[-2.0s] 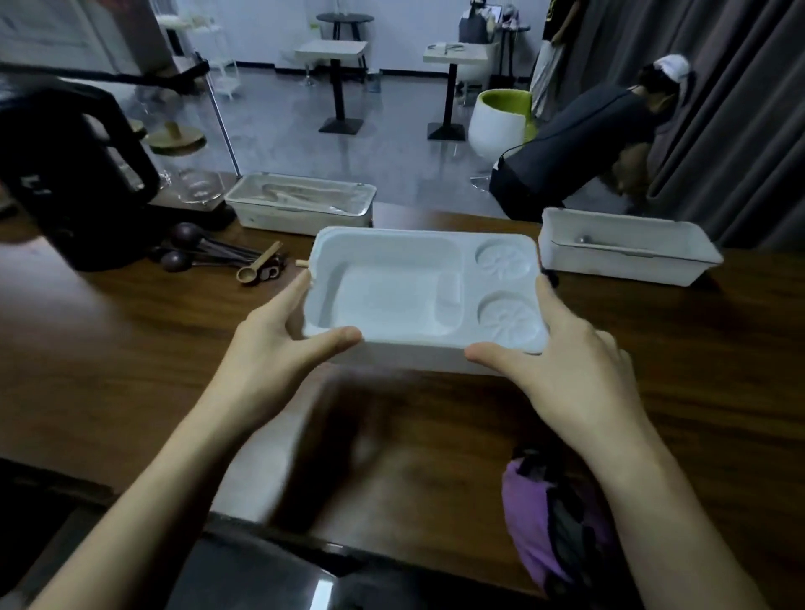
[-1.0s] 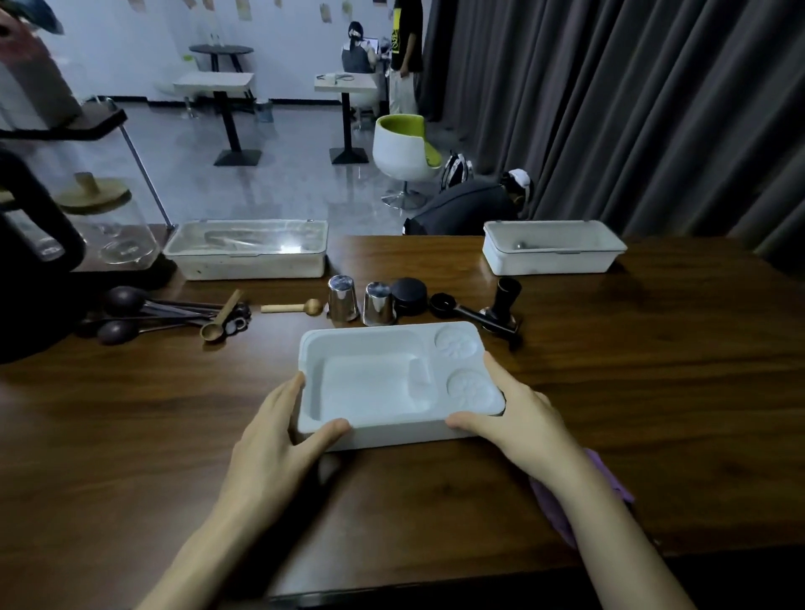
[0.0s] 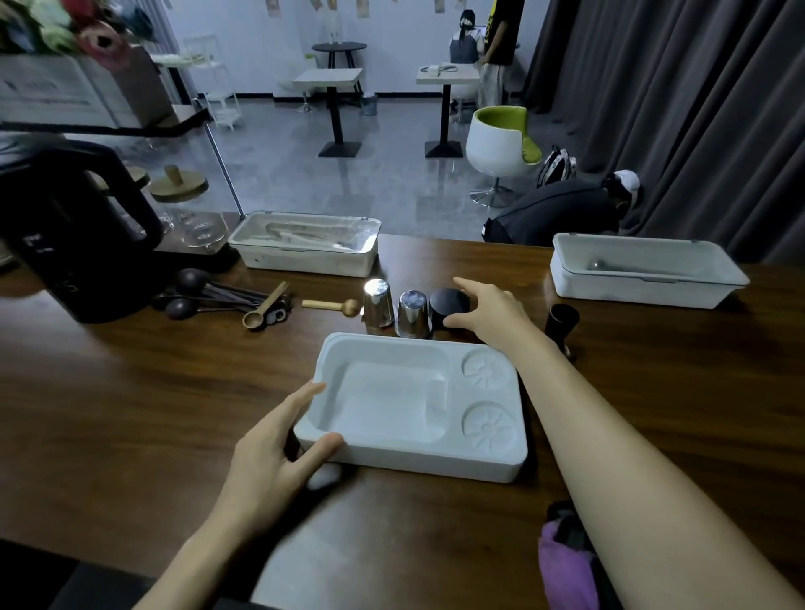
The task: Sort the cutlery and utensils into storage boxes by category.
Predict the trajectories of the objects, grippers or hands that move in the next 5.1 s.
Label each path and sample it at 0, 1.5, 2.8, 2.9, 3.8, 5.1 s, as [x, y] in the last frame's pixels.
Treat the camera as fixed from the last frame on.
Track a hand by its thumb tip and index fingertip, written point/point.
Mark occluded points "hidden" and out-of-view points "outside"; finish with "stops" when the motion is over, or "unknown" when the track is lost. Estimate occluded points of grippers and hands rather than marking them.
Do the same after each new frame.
round black coffee distributor: [449, 307] [486, 361] [631, 371] stops
black-handled steel tamper: [560, 330] [560, 330] [558, 335] [564, 332] [500, 394] [659, 424]
right hand: [445, 319]/[459, 277] [487, 378]/[499, 333] [551, 335]/[555, 325] [559, 332]/[566, 318] [499, 399]/[504, 369] [501, 458]/[527, 393]

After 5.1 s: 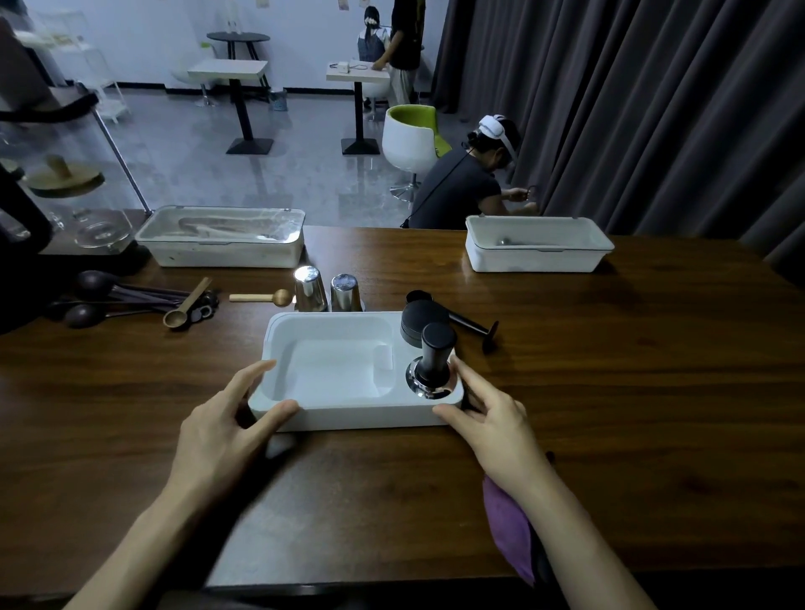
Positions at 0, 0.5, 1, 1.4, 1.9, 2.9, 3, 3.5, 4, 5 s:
white compartment tray: [357, 370] [451, 378] [469, 367] stops
black long-handled coffee scoop: [458, 319] [458, 319] [458, 319] [464, 304] [469, 296] [471, 331] [472, 342] [485, 350] [470, 352] [462, 347]
left hand: [291, 404]/[273, 362] [395, 415]/[372, 364] [437, 309]/[439, 294] [445, 300]/[456, 295] [456, 296]/[457, 291] [457, 341]/[458, 330] [458, 349]/[459, 337] [470, 353]/[470, 342] [452, 358]/[455, 322] [314, 293]/[307, 265]
right hand: [436, 409]/[452, 350] [530, 424]/[549, 369] [550, 403]/[575, 357] [553, 403]/[575, 358] [557, 407]/[576, 359] [556, 406]/[577, 361] [556, 407]/[577, 361] [557, 406]/[577, 359] [554, 404]/[578, 360] [538, 402]/[555, 353]

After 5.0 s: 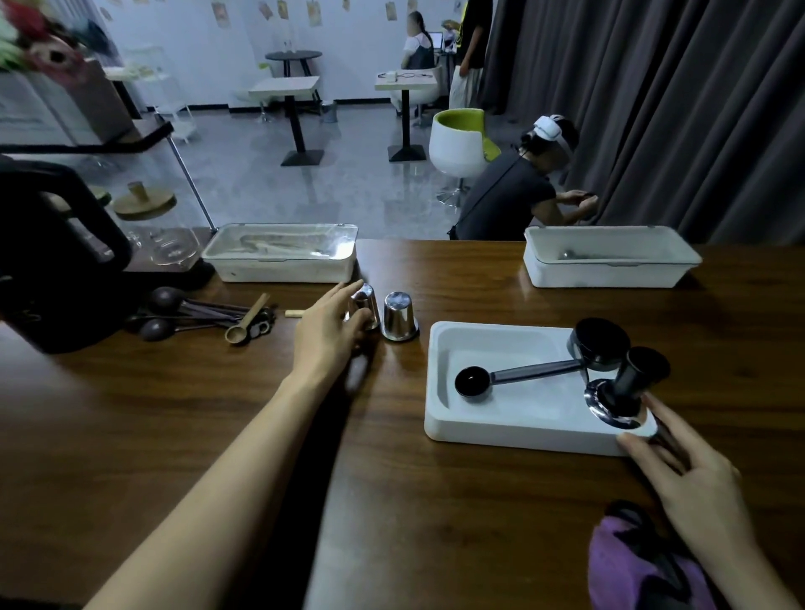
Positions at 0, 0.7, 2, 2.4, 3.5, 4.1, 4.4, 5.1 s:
small steel cup: [364, 306] [425, 264] [523, 339] [524, 343] stops
small steel cup: [399, 316] [399, 316] [399, 316] [399, 316] [399, 316] [401, 315] [401, 312] [515, 385]
left hand: [367, 311]/[361, 282] [426, 262]/[418, 233] [526, 338]/[530, 308] [526, 345]/[531, 317] [517, 363]/[521, 319] [404, 322]/[393, 292] [403, 311]/[399, 291] [526, 388]/[522, 350]

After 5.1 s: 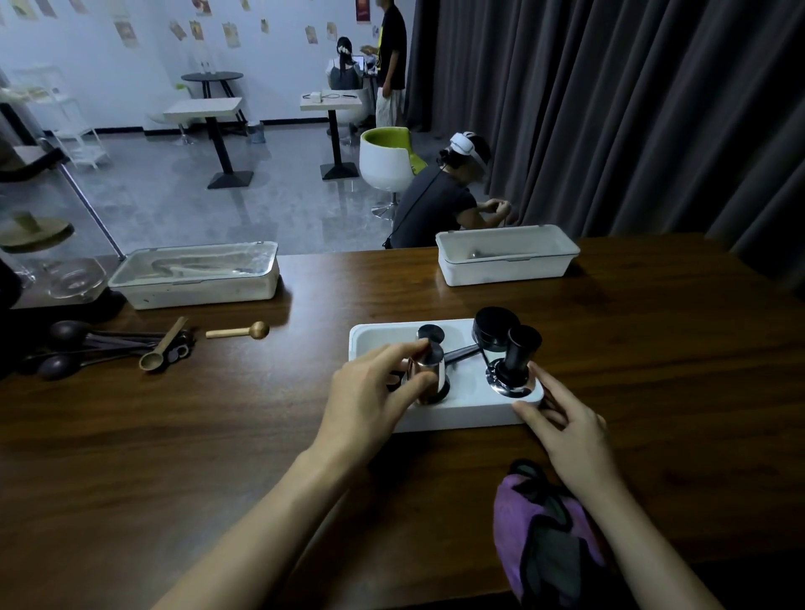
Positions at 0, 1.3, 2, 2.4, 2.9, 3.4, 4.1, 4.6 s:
white compartment tray: [444, 375] [444, 375] [448, 374] [428, 360] [379, 283] [372, 269] [363, 275] [373, 273]
small steel cup: [429, 374] [433, 379] [353, 269] stops
left hand: [428, 372]/[424, 339] [441, 384]/[437, 379] [392, 399]/[358, 352] [378, 393]/[337, 352] [336, 296]/[296, 269] [341, 274]/[302, 253] [331, 277]/[293, 261] [327, 300]/[285, 269]
right hand: [516, 410]/[529, 360] [519, 409]/[534, 360] [511, 400]/[528, 340] [483, 385]/[507, 323] [420, 291]/[448, 249] [405, 273]/[430, 238] [392, 274]/[418, 248] [392, 278]/[429, 255]

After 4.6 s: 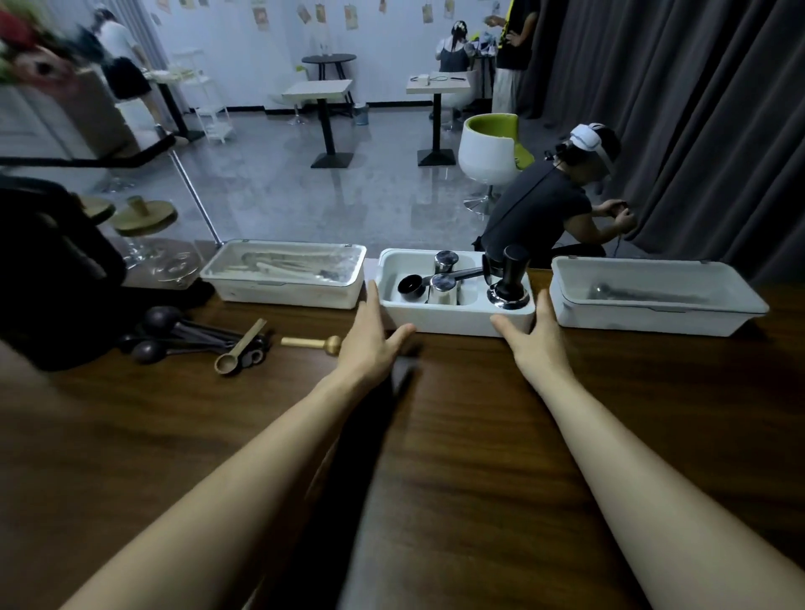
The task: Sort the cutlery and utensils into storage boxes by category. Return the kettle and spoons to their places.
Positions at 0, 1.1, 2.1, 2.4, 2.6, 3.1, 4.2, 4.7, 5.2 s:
black electric kettle: [53, 274] [53, 274] [40, 272] [41, 277] [70, 294] [280, 342] outside outside outside
left hand: [413, 326]/[372, 282] [80, 404]/[67, 366] outside outside outside [225, 404]/[218, 305] outside outside outside
right hand: [494, 311]/[544, 286] [160, 385]/[192, 345] outside/[40, 262] outside/[49, 268] [14, 345]/[83, 283] [261, 415]/[353, 336] outside outside outside

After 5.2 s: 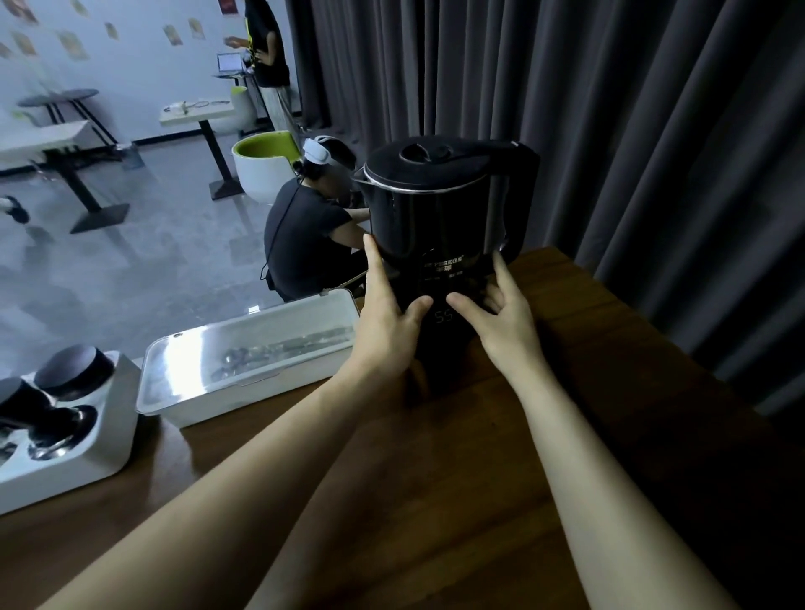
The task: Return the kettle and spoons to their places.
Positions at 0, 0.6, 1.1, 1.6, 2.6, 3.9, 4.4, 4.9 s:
black electric kettle: [431, 249] [427, 251] [324, 299] hidden hidden hidden hidden hidden
left hand: [428, 298]/[364, 230] [389, 382]/[366, 317] [108, 606]/[74, 479] outside outside unknown
right hand: [446, 296]/[486, 247] [438, 311]/[477, 263] [150, 553]/[206, 441] outside outside outside outside outside

